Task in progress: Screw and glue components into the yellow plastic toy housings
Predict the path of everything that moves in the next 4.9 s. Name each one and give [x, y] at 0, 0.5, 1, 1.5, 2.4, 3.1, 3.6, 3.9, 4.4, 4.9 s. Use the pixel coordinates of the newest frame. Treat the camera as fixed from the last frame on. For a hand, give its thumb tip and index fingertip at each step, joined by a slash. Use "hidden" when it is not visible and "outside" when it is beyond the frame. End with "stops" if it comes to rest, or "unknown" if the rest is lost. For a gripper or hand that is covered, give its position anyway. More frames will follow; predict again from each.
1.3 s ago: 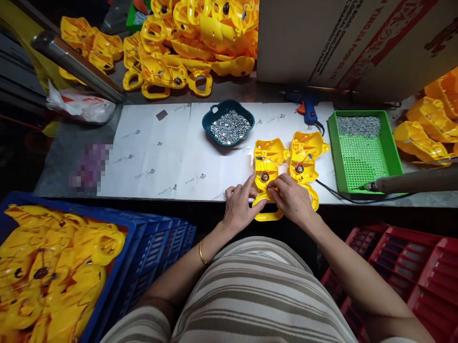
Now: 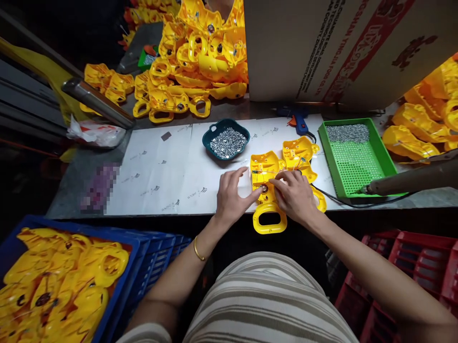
grey electric screwdriver: [419, 179] [419, 179] [419, 179] [419, 179] [419, 179] [419, 179] [419, 179] [419, 179] [457, 171] outside
left hand: [261, 190]/[250, 169] [259, 170]/[262, 169] [264, 174]/[263, 159] [272, 170]/[274, 163] [271, 170]/[273, 167] [263, 171]/[265, 168] [265, 171]/[267, 168] [265, 171]/[266, 168] [265, 166]/[264, 165] [265, 166]/[263, 166]
right hand: [275, 188]/[270, 182] [267, 177]/[264, 175] [272, 169]/[271, 169] [276, 166]/[275, 169] [278, 166]/[274, 165] [271, 172]/[268, 168] [272, 172]/[267, 169] [279, 170]/[272, 164] [404, 182]/[422, 172] [421, 127]/[423, 124]

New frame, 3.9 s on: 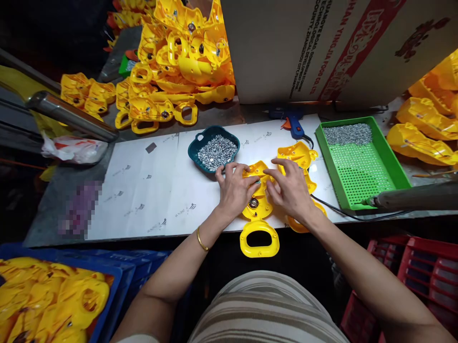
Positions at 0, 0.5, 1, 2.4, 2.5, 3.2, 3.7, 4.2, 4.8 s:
grey electric screwdriver: [421, 197] outside outside [454, 152] [445, 152] [319, 134] [296, 140] outside outside
left hand: [259, 182]/[261, 179] [259, 177]/[258, 175] [258, 177]/[258, 176] [260, 182]/[262, 179] [260, 181]/[262, 179] [260, 183]/[261, 181] [260, 180]/[258, 179] [262, 175]/[263, 172] [304, 175]/[308, 160]
right hand: [273, 183]/[266, 176] [425, 200]/[446, 185] [443, 130]/[443, 125] [390, 151]/[388, 136] [366, 154]/[365, 139] [271, 156]/[273, 147] [254, 165]/[262, 167] [372, 138]/[371, 119] [442, 145]/[438, 133]

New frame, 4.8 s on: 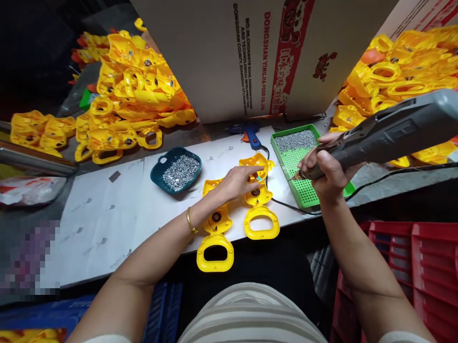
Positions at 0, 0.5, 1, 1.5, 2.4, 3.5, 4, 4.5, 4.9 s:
grey electric screwdriver: [379, 136] [418, 137] [384, 129] [376, 128] hidden hidden [355, 175] [353, 205] [376, 228]
yellow plastic toy housing: [216, 219] [216, 219] [216, 219] [216, 219] [216, 219] [216, 219] [216, 219] [224, 216] [225, 215]
left hand: [260, 184]/[263, 170] [263, 180]/[265, 175] [264, 178]/[264, 173] [260, 178]/[263, 173] [264, 178]/[265, 175] [266, 178]/[264, 173] [247, 185]/[248, 172] [231, 212]/[223, 186] [187, 175]/[185, 171]
right hand: [321, 153]/[322, 143] [353, 146]/[355, 138] [336, 138]/[337, 133] [330, 140]/[332, 135] unknown

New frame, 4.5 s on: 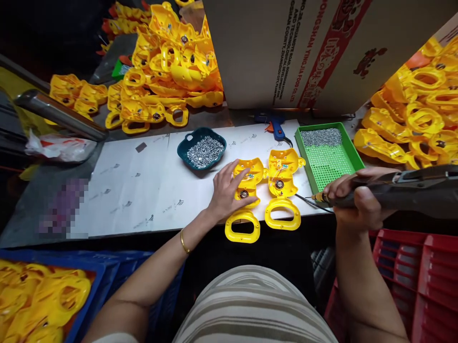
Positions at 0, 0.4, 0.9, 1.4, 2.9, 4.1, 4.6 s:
grey electric screwdriver: [397, 191] [419, 213] [415, 211] [383, 209] [373, 195] [380, 161] [368, 157]
small silver screw: hidden hidden hidden [209, 145] [278, 203] hidden hidden
left hand: [251, 194]/[247, 168] [208, 154]/[206, 151] [211, 156]/[208, 153] [205, 148]/[208, 145] [277, 208]/[279, 207] [280, 231]/[290, 213] [283, 228]/[286, 218]
right hand: [358, 192]/[364, 176] [374, 211]/[384, 195] [360, 208]/[369, 194] [357, 208]/[367, 192] [330, 199]/[327, 185] [320, 168]/[323, 159] [310, 167]/[315, 161]

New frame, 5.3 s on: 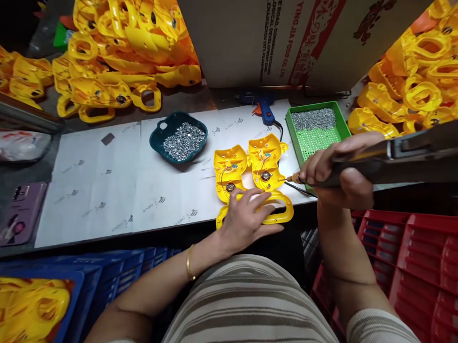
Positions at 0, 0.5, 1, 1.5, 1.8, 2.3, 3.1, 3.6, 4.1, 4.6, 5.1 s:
grey electric screwdriver: [394, 162] [392, 182] [374, 179] [355, 190] [350, 190] [349, 197] [349, 201] [350, 198] [359, 191] [352, 145] [336, 137]
small silver screw: hidden hidden [228, 159] [263, 196] [263, 198] [264, 199] [264, 201] [263, 204] [261, 205] hidden hidden
left hand: [274, 217]/[269, 203] [196, 145]/[186, 142] [227, 165]/[227, 159] [261, 202]/[264, 196] [261, 203]/[264, 194] [262, 204]/[265, 199] [264, 205]/[265, 213] [266, 207]/[267, 208] [268, 208]/[264, 193] [278, 229]/[282, 206] [274, 219]/[284, 209]
right hand: [344, 174]/[346, 156] [362, 188]/[363, 168] [346, 189]/[347, 169] [325, 200]/[327, 181] [321, 200]/[318, 180] [330, 205]/[328, 184] [326, 207]/[325, 191] [319, 209]/[321, 191] [327, 203]/[322, 178] [280, 167]/[290, 152] [269, 166]/[274, 155]

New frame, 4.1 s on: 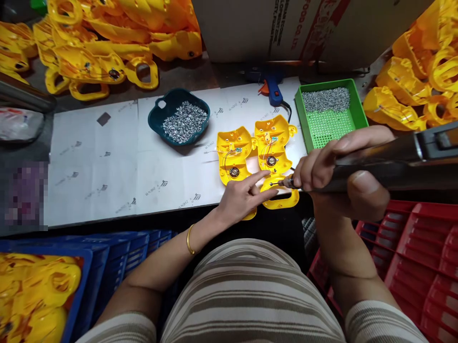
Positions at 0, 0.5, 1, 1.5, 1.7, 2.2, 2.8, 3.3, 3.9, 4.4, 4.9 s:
grey electric screwdriver: [394, 164] [379, 118] [358, 112] [345, 114] [416, 133] [424, 174] [431, 178] [395, 176] [352, 180] [336, 183] [327, 186]
small silver screw: hidden hidden hidden hidden hidden hidden hidden hidden [251, 191] [253, 193] [247, 199]
left hand: [273, 192]/[269, 178] [281, 214]/[287, 192] [278, 204]/[288, 195] [279, 205]/[288, 197] [276, 212]/[277, 193] [229, 167]/[222, 149] [192, 125]/[191, 122] [183, 115]/[186, 118] [248, 199]/[251, 195] [249, 200]/[254, 195] [250, 202]/[256, 199]
right hand: [350, 180]/[345, 152] [291, 146]/[302, 131] [278, 147]/[283, 136] [264, 161]/[268, 142] [338, 161]/[337, 131] [383, 188]/[381, 160] [353, 195]/[348, 169] [336, 194]/[332, 169] [324, 195]/[318, 168] [309, 193]/[301, 175] [288, 203]/[284, 185]

